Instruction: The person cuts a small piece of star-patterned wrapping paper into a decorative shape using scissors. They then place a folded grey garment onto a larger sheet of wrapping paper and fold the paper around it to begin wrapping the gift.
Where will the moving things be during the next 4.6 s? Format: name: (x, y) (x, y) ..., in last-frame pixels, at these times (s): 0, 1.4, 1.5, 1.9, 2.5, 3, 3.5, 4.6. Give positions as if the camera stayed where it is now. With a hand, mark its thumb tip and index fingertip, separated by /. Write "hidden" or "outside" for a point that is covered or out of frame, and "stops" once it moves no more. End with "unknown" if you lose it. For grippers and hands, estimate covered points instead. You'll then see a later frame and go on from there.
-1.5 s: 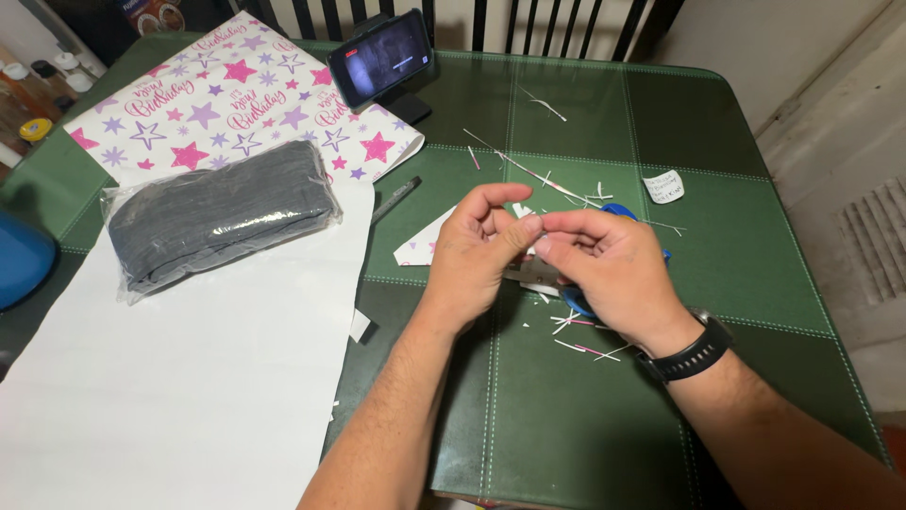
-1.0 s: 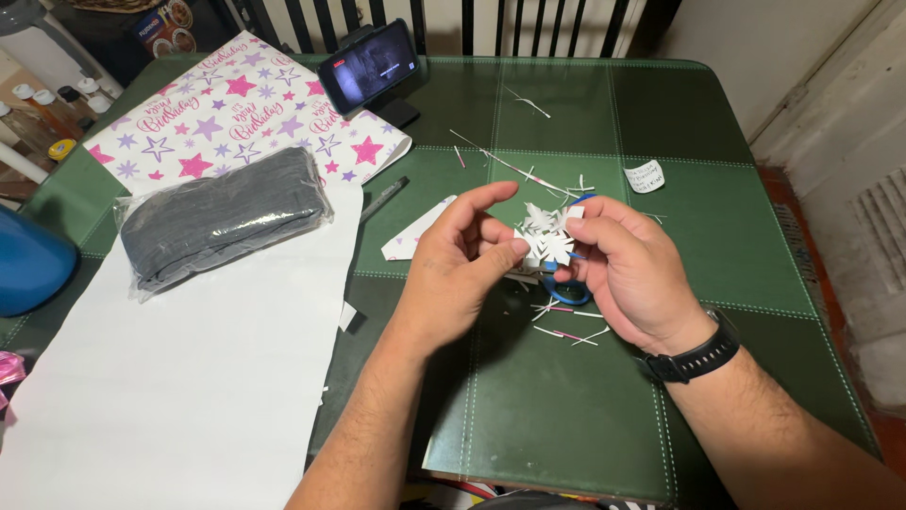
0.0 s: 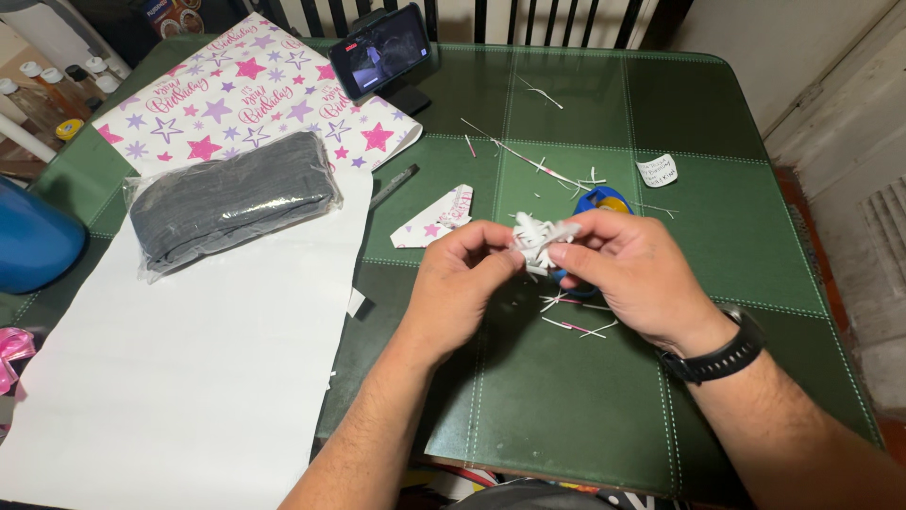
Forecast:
small cut paper snowflake: (539, 242) (556, 262) (599, 238) (583, 269) (591, 230) (593, 258) (543, 248) (545, 148)
blue-handled scissors: (556, 274) (556, 274) (556, 274) (548, 270) (554, 233) (555, 211) (559, 193) (559, 193)
blue tape dispenser: (603, 210) (603, 210) (603, 210) (603, 210) (599, 186) (602, 179) (609, 168) (609, 168)
small white paper piece: hidden hidden (529, 256) (533, 244) (547, 212) (544, 192) (551, 172) (551, 172)
left hand: (512, 253)/(520, 245) (525, 279)/(519, 248) (520, 291)/(512, 253) (564, 328)/(538, 258) (587, 322)/(559, 251) (562, 228)/(522, 159) (551, 368)/(529, 355) (657, 357)/(648, 351)
right hand: (561, 250)/(548, 241) (594, 248)/(584, 244) (626, 227)/(616, 224) (607, 256)/(598, 258) (607, 221)/(596, 232) (607, 254)/(596, 263) (554, 233)/(548, 245) (553, 145)/(555, 145)

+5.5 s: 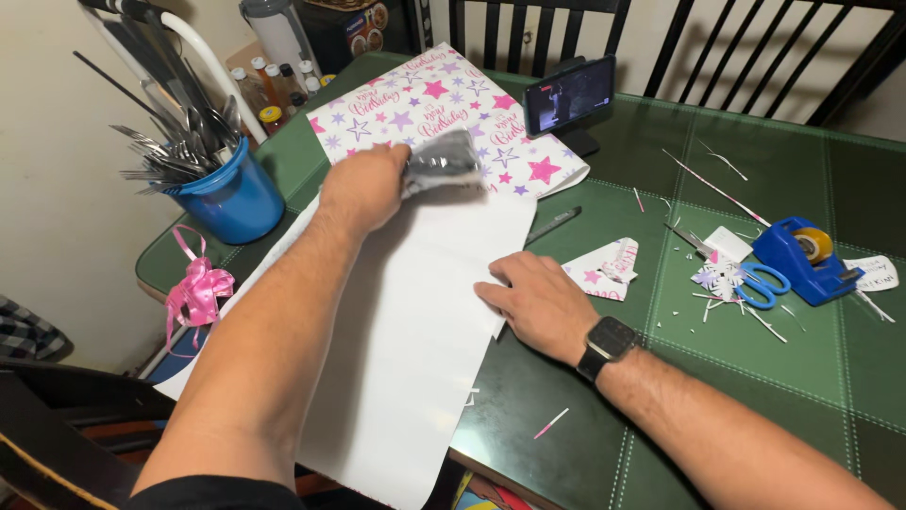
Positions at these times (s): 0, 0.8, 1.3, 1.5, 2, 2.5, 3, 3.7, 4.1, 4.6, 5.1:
small cut paper snowflake: (719, 276) (719, 276) (719, 276) (719, 276) (719, 276) (698, 260) (676, 244) (756, 279) (756, 279) hidden hidden
large star-patterned wrapping sheet with white back: (389, 319) (379, 296) (589, 284) (789, 301) outside outside (889, 508) (802, 474) (718, 462) (724, 417) (752, 402)
folded grey garment in clear plastic: (408, 170) (386, 124) (386, 155) (382, 191) (401, 179) stops
blue-handled scissors: (733, 269) (733, 269) (733, 269) (733, 269) (733, 269) (711, 285) (668, 230) (694, 248) (694, 248) (694, 248) hidden
blue tape dispenser: (804, 261) (804, 261) (804, 261) (804, 261) (804, 261) (840, 295) (903, 271) stops
small white paper piece: (728, 245) (728, 245) (728, 245) (728, 245) (728, 245) (731, 275) (702, 229) (702, 229) (702, 229) (702, 229) hidden
left hand: (397, 183)/(396, 167) (368, 140)/(366, 123) (380, 166)/(376, 143) (422, 214)/(416, 159) outside/(621, 420) (746, 354)/(738, 300) (740, 310)/(772, 260) (700, 292)/(698, 261) (631, 317)/(620, 273) (613, 198)/(590, 171) (622, 197)/(589, 163)
right hand: (505, 304)/(482, 290) (487, 242)/(519, 191) (845, 147)/(818, 118) outside outside outside outside outside (903, 370)/outside (809, 319)/(806, 303) (818, 298)/(826, 257)

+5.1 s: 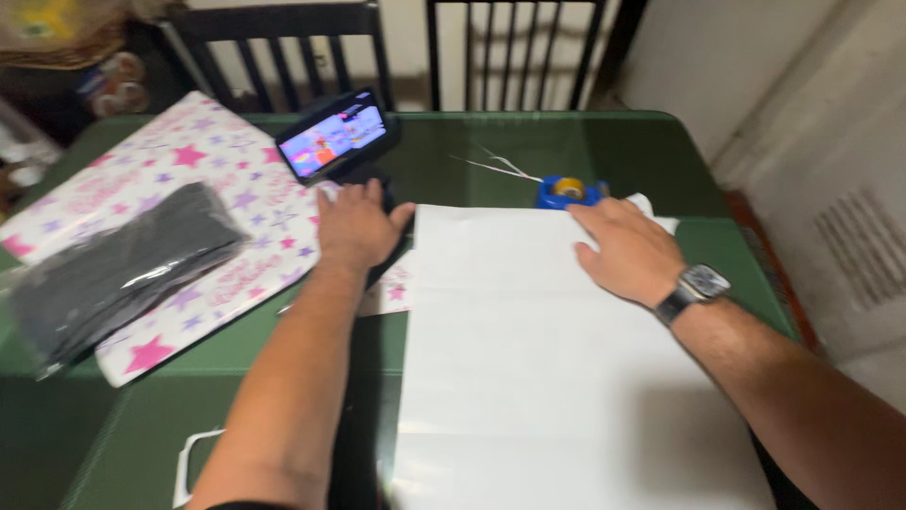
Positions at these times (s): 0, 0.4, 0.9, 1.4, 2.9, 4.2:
large star-patterned wrapping sheet with white back: (559, 361) (583, 378) (584, 389) (564, 358) (565, 323) (533, 311)
left hand: (407, 207)/(368, 181) (451, 261)/(444, 225) outside (572, 490)/(563, 465) (508, 360)/(489, 301) (552, 396)/(522, 331)
right hand: (575, 248)/(570, 210) (567, 302)/(544, 264) (587, 392)/(565, 353) (658, 496)/(625, 447) (583, 415)/(563, 344) (598, 444)/(611, 354)

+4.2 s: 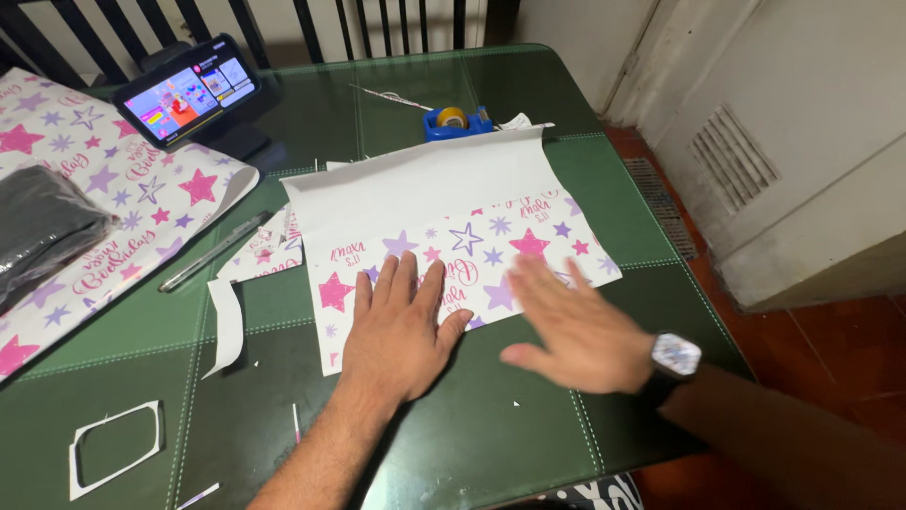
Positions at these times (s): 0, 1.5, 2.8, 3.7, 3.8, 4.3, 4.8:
large star-patterned wrapping sheet with white back: (439, 241) (411, 332) (418, 341) (425, 312) (423, 312) (418, 305) (416, 306)
left hand: (462, 315)/(432, 263) (436, 270)/(432, 228) (441, 383)/(429, 361) (398, 327)/(375, 332) (396, 328)/(375, 331) (396, 323)/(377, 316) (486, 402)/(462, 327)
right hand: (510, 352)/(517, 271) (504, 300)/(486, 279) (498, 433)/(505, 417) (558, 275)/(563, 259) (554, 286)/(562, 231) (515, 337)/(506, 285) (497, 400)/(486, 320)

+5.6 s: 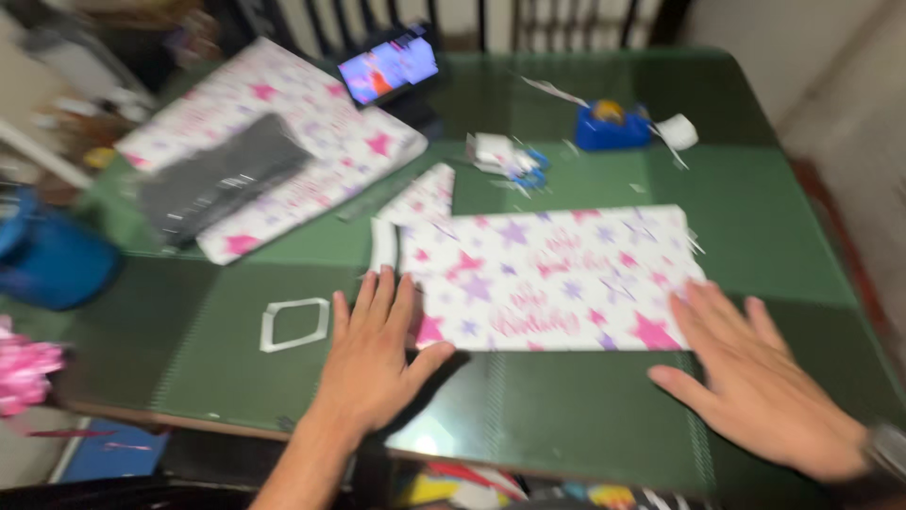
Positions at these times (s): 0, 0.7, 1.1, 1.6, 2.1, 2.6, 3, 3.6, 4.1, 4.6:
large star-patterned wrapping sheet with white back: (549, 279) (549, 279) (549, 279) (549, 279) (549, 279) (549, 279) (548, 281) (525, 291) (528, 295) (549, 282)
folded grey garment in clear plastic: (224, 180) (215, 152) (538, 178) (572, 278) (551, 273) (541, 265) (338, 153) (340, 193) stops
left hand: (442, 341)/(397, 272) (187, 163)/(175, 137) (463, 234)/(475, 169) (543, 340)/(551, 270) (538, 331)/(531, 270) (502, 293)/(507, 242) (332, 171)/(327, 130) (619, 353)/(629, 291) (660, 366)/(665, 325) (638, 383)/(640, 340)
right hand: (657, 369)/(674, 284) (630, 325)/(623, 275) (614, 325)/(612, 272) (685, 319)/(662, 284) (669, 304)/(665, 268) (666, 311)/(658, 280) (670, 326)/(662, 299) (697, 290)/(679, 276) (693, 297)/(689, 282) (714, 319)/(702, 297)

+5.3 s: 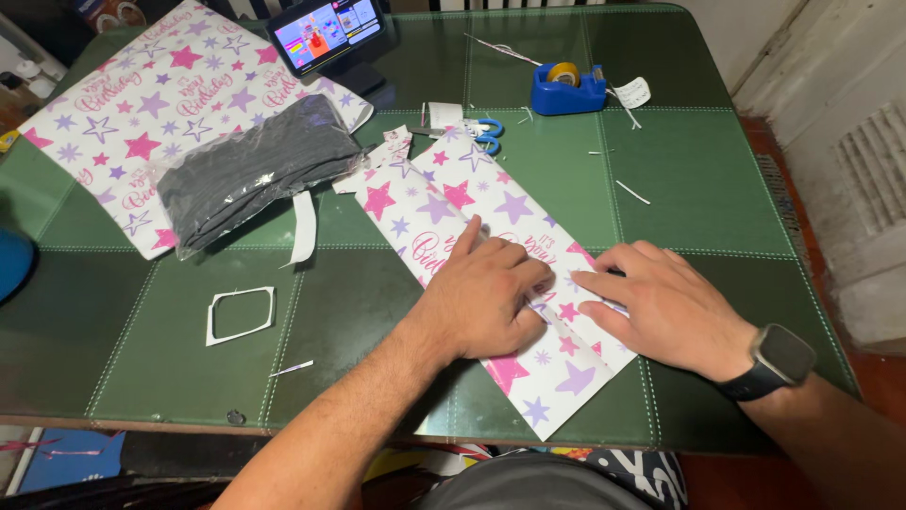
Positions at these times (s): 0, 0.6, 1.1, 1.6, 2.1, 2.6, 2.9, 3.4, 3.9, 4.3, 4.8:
large star-patterned wrapping sheet with white back: (503, 269) (532, 284) (503, 269) (512, 291) (524, 262) (538, 261) (581, 231) (623, 211) (587, 222) (611, 212) (585, 211)
folded grey garment in clear plastic: (258, 173) (258, 173) (258, 173) (258, 173) (258, 173) (233, 120) (391, 1) (578, 242) (564, 231) (616, 170) (563, 235)
left hand: (524, 316)/(537, 288) (419, 217)/(395, 181) (512, 288)/(501, 270) (482, 357)/(478, 321) (389, 247)/(364, 220) (215, 114)/(207, 100) (321, 40)/outside (558, 246)/(591, 222) (503, 223)/(499, 166) (518, 220)/(508, 170) (500, 266)/(511, 253)
right hand: (590, 316)/(572, 279) (586, 288)/(589, 244) (543, 255)/(548, 221) (551, 256)/(544, 217) (532, 304)/(525, 237) (565, 253)/(551, 217) (644, 133)/(635, 133) (665, 122)/(662, 125) (589, 277)/(583, 175) (660, 160)/(655, 140) (597, 237)/(596, 216)

